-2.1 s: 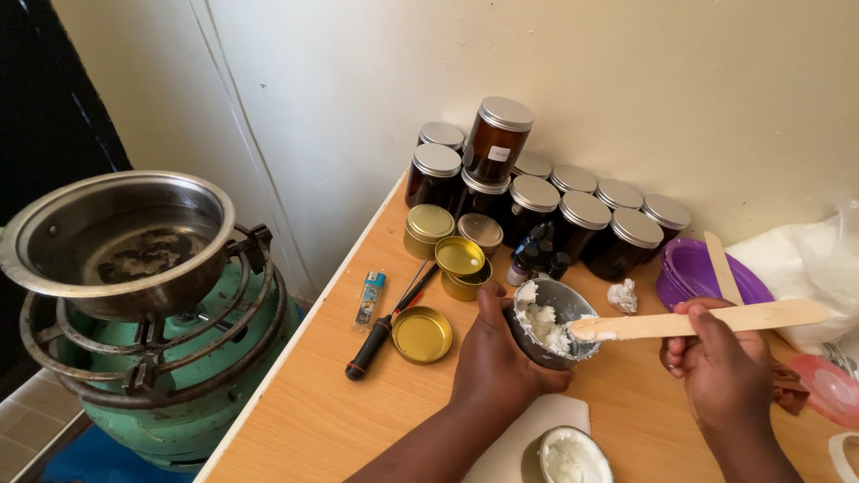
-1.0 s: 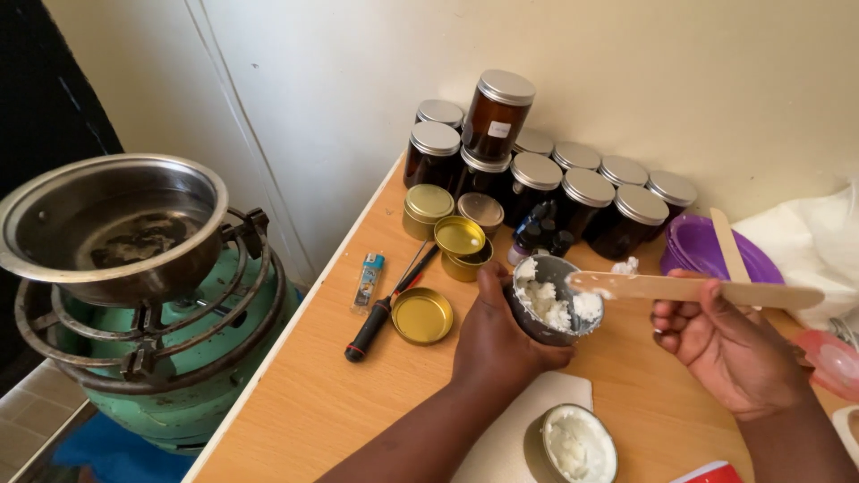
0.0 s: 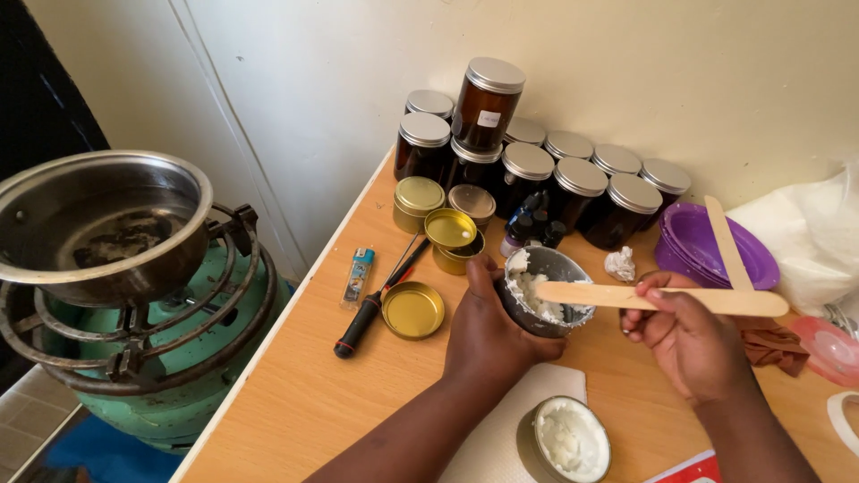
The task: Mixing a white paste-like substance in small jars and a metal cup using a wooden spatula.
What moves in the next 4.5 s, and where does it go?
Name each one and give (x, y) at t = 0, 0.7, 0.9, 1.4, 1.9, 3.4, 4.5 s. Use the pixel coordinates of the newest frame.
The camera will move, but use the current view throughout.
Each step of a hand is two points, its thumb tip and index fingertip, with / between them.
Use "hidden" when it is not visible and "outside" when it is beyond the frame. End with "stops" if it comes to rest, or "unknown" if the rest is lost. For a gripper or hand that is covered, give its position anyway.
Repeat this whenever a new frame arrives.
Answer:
wooden spatula: (660, 298) (739, 282) (731, 256) (721, 263) (721, 271) (675, 283) (668, 289)
right hand: (655, 295)/(642, 294) (750, 277)/(740, 277) (734, 251)/(723, 242) (710, 252)/(680, 273) (695, 261)/(667, 268) (642, 267)/(623, 262) (633, 275)/(613, 269)

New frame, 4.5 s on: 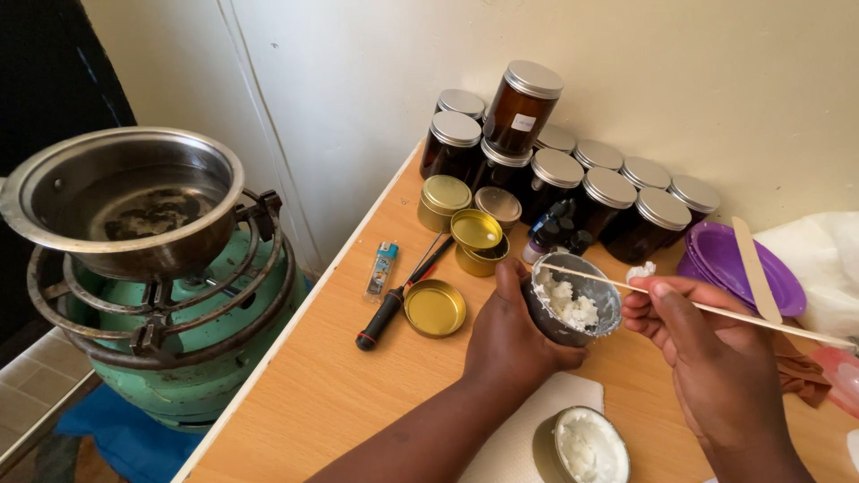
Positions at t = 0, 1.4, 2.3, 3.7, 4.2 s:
metal cup with white paste: (572, 299) (574, 298) (576, 301) (571, 289) (559, 285)
wooden spatula: (698, 306) (696, 302) (707, 301) (602, 380) (680, 364)
left hand: (584, 354)/(530, 282) (582, 355)/(532, 249) (584, 356)/(533, 254) (559, 323)/(518, 245) (564, 332)/(526, 243)
right hand: (662, 289)/(641, 281) (665, 289)/(641, 285) (675, 286)/(652, 288) (565, 358)/(569, 328) (629, 330)/(622, 315)

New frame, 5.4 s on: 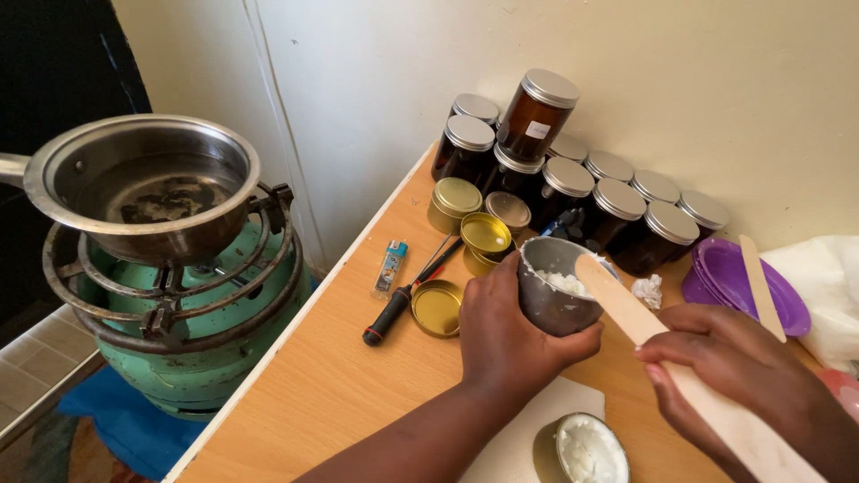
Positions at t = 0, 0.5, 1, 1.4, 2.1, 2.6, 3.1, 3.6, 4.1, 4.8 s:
metal cup with white paste: (561, 286) (600, 305) (605, 310) (597, 306) (592, 301) (597, 305) (597, 311) (596, 307) (598, 305) (557, 280)
wooden spatula: (689, 378) (759, 330) (736, 307) (755, 312) (789, 311) (781, 294) (770, 313) (766, 321) (742, 317) (786, 319)
left hand: (596, 329)/(527, 250) (619, 360)/(581, 271) (617, 368)/(584, 265) (605, 360)/(566, 264) (600, 351)/(558, 265) (602, 359)/(560, 263) (591, 364)/(571, 269) (588, 358)/(570, 268) (601, 360)/(567, 264) (583, 325)/(517, 249)
right hand: (653, 363)/(634, 347) (738, 335)/(723, 310) (755, 298)/(711, 289) (780, 299)/(741, 293) (836, 300)/(792, 290) (815, 286)/(774, 277) (760, 297)/(714, 290) (753, 304)/(709, 298) (761, 308)/(711, 294) (820, 330)/(790, 333)

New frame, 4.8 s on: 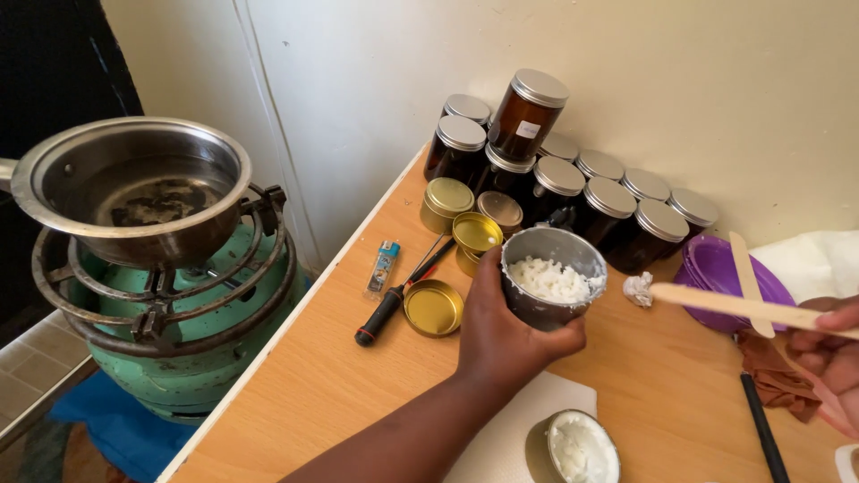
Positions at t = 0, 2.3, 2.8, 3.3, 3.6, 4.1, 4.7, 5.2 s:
metal cup with white paste: (552, 278) (567, 307) stops
wooden spatula: (778, 314) (704, 394) (701, 389) (676, 412) (689, 419) (735, 362) outside (638, 415)
small tin of white paste: (573, 448) (573, 448) (573, 448) (580, 452) (577, 439) (568, 423) stops
right hand: (812, 325)/(782, 328) (743, 374)/(706, 422) (749, 366)/(716, 419) (722, 386)/(690, 388) (722, 402)/(689, 389) (732, 338)/(707, 336) outside (672, 417)/(634, 435)

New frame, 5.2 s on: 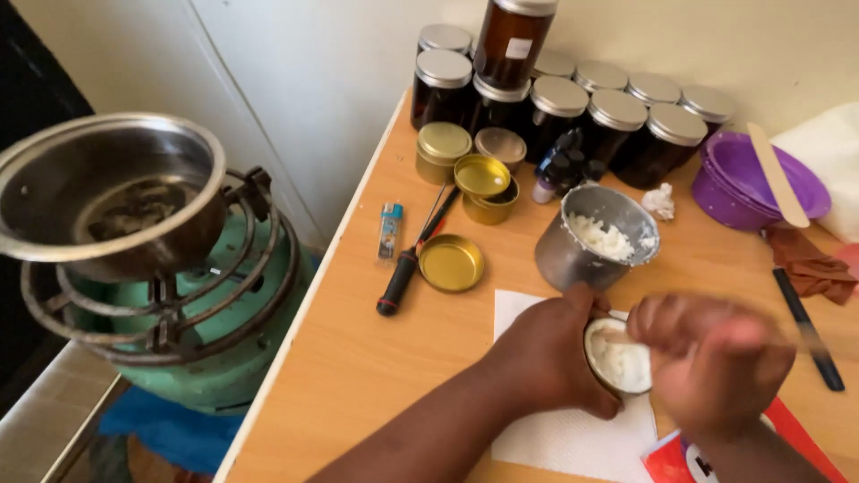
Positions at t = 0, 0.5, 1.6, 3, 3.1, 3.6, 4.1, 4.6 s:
wooden spatula: (705, 338) (745, 283) (765, 371) (819, 297) (822, 313) (705, 418) (752, 294) (768, 299)
left hand: (613, 415)/(603, 318) (622, 412)/(617, 283) (622, 410)/(615, 323) (595, 406)/(610, 289) (616, 419)/(609, 288) (603, 404)/(603, 352) (613, 410)/(620, 349) (606, 407)/(623, 318)
right hand: (752, 337)/(697, 358) (798, 242)/(731, 294) (788, 338)/(736, 379) (826, 227)/(812, 301) (821, 245)/(807, 313) (674, 378)/(674, 404) (763, 230)/(750, 299) (807, 219)/(779, 287)

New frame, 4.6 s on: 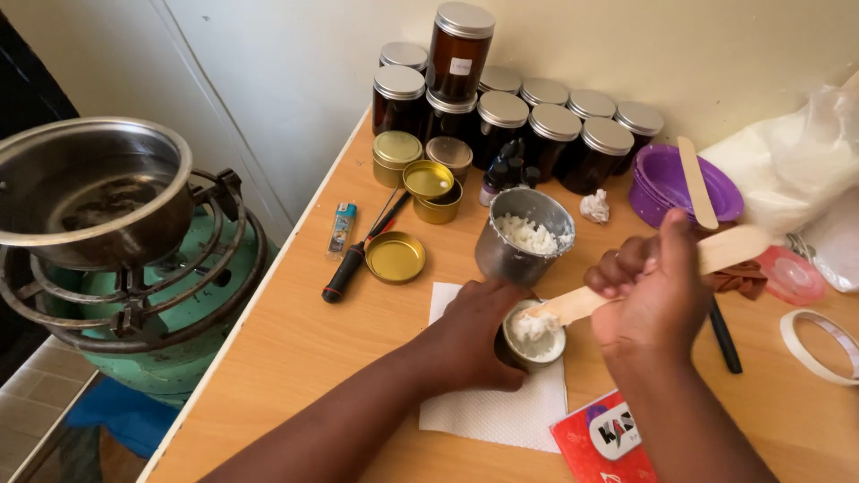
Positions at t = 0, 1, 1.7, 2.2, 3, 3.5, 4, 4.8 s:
wooden spatula: (644, 282) (625, 285) (620, 290) (578, 295) (637, 289) (643, 284) (622, 299) (614, 294)
left hand: (517, 379)/(538, 303) (521, 388)/(525, 339) (524, 394)/(530, 330) (523, 390)/(535, 328) (528, 393)/(536, 326) (505, 379)/(538, 282) (532, 400)/(535, 288) (518, 391)/(532, 329)
right hand: (672, 213)/(653, 272) (630, 226)/(614, 291) (655, 230)/(632, 287) (549, 263)/(550, 314) (675, 226)/(634, 287) (663, 216)/(647, 285) (596, 255)/(593, 314) (590, 251)/(582, 308)

